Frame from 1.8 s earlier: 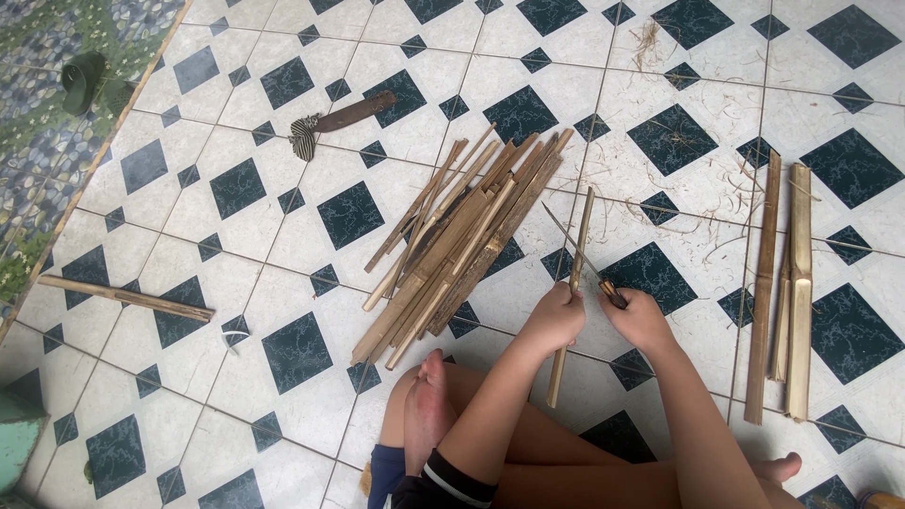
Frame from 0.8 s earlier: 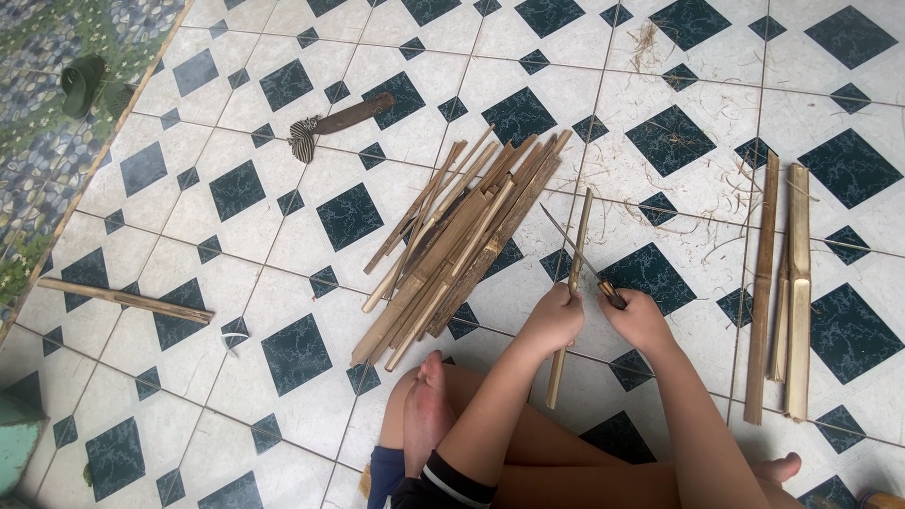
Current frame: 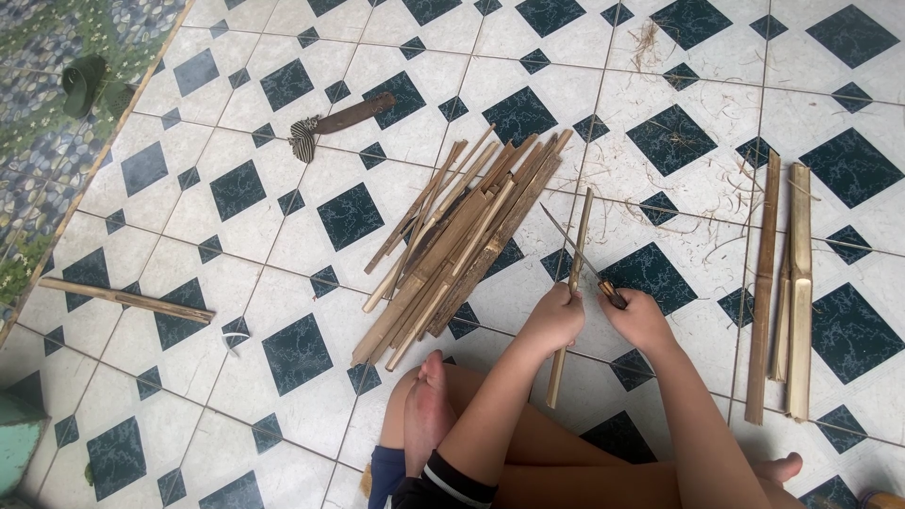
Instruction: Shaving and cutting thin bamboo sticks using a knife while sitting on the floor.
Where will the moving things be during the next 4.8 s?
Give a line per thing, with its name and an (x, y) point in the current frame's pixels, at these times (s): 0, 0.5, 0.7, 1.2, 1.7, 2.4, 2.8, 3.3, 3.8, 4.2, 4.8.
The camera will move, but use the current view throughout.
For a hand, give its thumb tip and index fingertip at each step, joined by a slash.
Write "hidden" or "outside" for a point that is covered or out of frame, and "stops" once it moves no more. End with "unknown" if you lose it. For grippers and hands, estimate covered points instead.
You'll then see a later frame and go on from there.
left hand: (573, 295)/(579, 305) (573, 293)/(579, 305) (574, 294)/(578, 304) (572, 294)/(578, 306) (574, 293)/(577, 305) (572, 296)/(576, 306) (574, 298)/(577, 308) (582, 311)/(579, 317) (577, 311)/(571, 312) stops

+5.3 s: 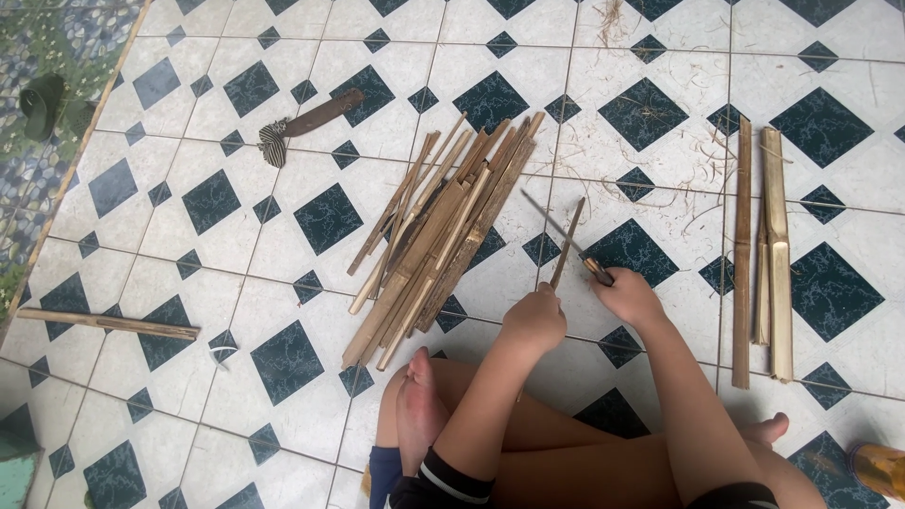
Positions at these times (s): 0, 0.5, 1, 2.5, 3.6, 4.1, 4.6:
knife with dark handle: (573, 243) (571, 244) (571, 247) (556, 256) (563, 250) (561, 251) (571, 250)
left hand: (552, 303)/(542, 293) (551, 299)/(543, 300) (551, 298)/(542, 305) (545, 306)/(533, 307) (544, 313)/(525, 304) (543, 315)/(529, 310) (542, 312)/(530, 312)
right hand: (592, 282)/(597, 297) (588, 285)/(592, 295) (592, 284)/(594, 293) (580, 294)/(584, 303) stops

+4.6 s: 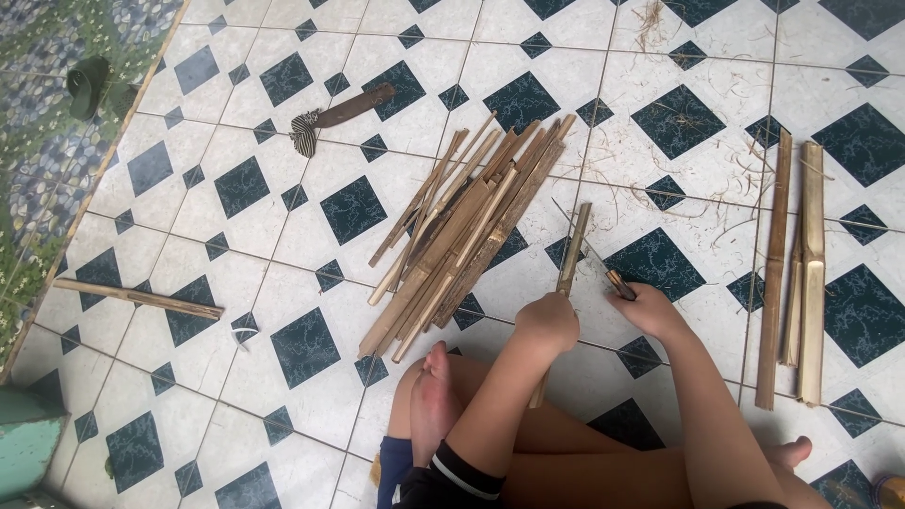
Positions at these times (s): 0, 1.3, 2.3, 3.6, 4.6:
left hand: (566, 315)/(552, 314) (571, 299)/(560, 309) (559, 310)/(553, 289) (572, 301)/(563, 293) (578, 302)/(566, 299)

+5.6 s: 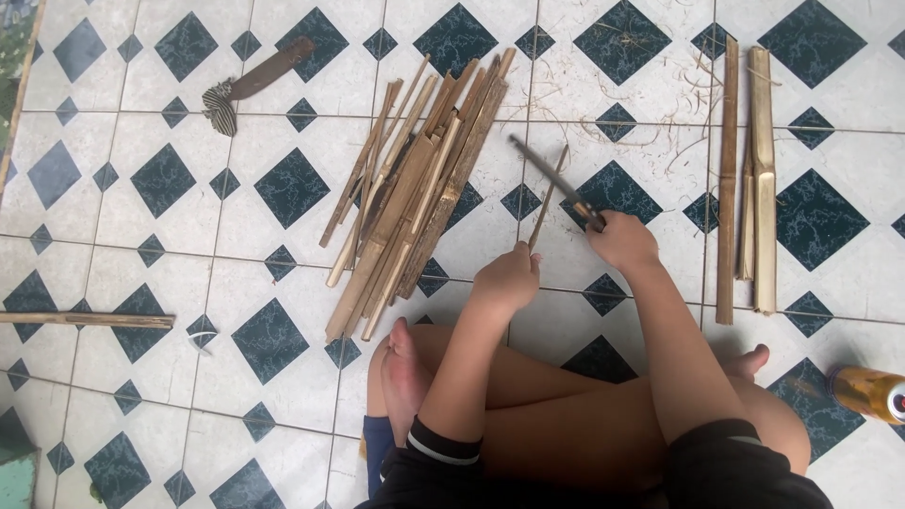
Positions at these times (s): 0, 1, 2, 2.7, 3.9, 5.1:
thin bamboo strip: (530, 249) (522, 262) (517, 263) (516, 268) (513, 256) (535, 250)
knife with dark handle: (563, 187) (560, 198) (573, 193) (572, 199) (553, 203) (555, 194)
left hand: (532, 255)/(522, 253) (526, 266)/(515, 267) (515, 271)/(513, 283) (517, 280)/(513, 291) (514, 262)/(511, 275) (542, 246)/(526, 261)
right hand: (588, 229)/(594, 233) (587, 237)/(590, 232) (607, 236)/(611, 228) (620, 246)/(607, 239) (602, 242)/(593, 229) (589, 239)/(586, 229)

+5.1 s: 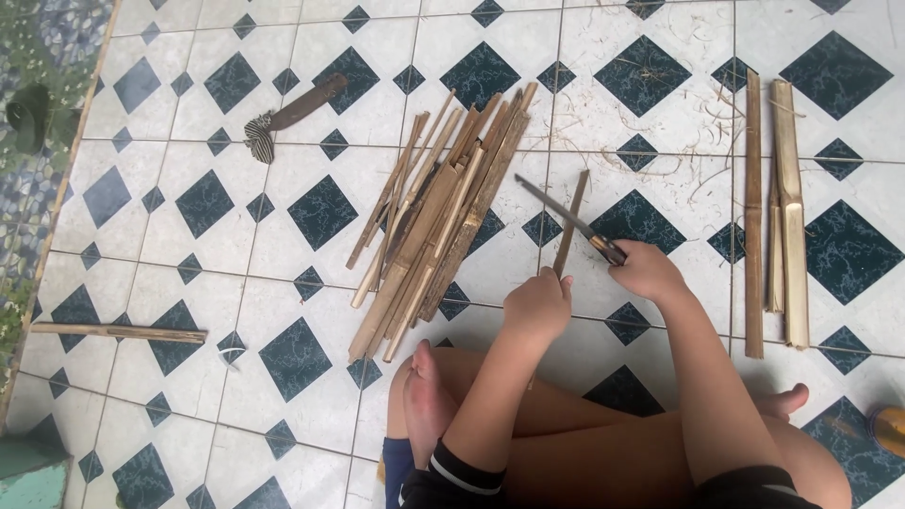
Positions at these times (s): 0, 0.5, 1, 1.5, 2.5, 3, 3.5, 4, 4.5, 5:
left hand: (565, 276)/(548, 290) (567, 274)/(552, 290) (572, 286)/(554, 297) (571, 288)/(555, 299) (563, 288)/(555, 282) (555, 300)/(547, 280) (559, 302)/(546, 285) (553, 316)/(543, 292) stops
right hand: (612, 269)/(609, 259) (618, 267)/(615, 259) (599, 267)/(599, 268) (608, 268)/(612, 268) (601, 267)/(602, 268) (609, 267)/(613, 272) (589, 272)/(594, 277) (600, 269)/(607, 276) stops

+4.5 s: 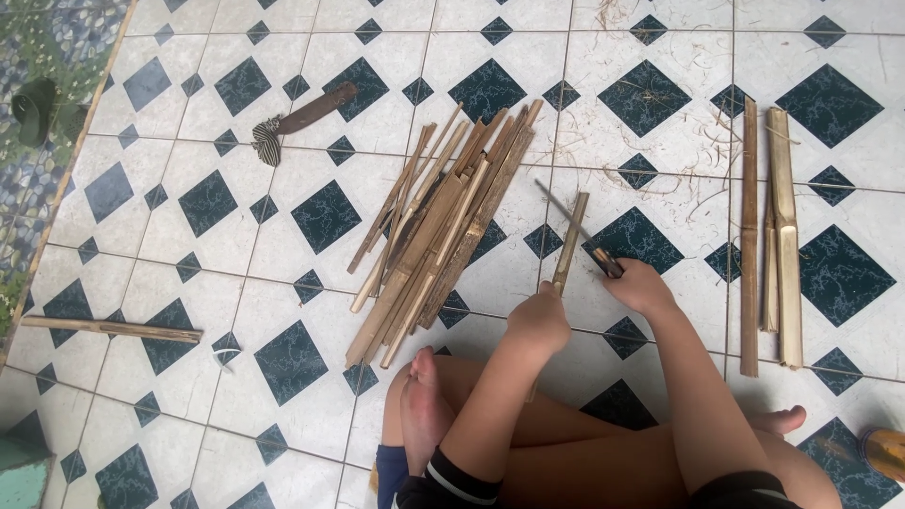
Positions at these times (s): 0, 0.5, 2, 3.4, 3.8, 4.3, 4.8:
knife with dark handle: (584, 233) (575, 239) (566, 246) (585, 236) (577, 242) (591, 234) (573, 244)

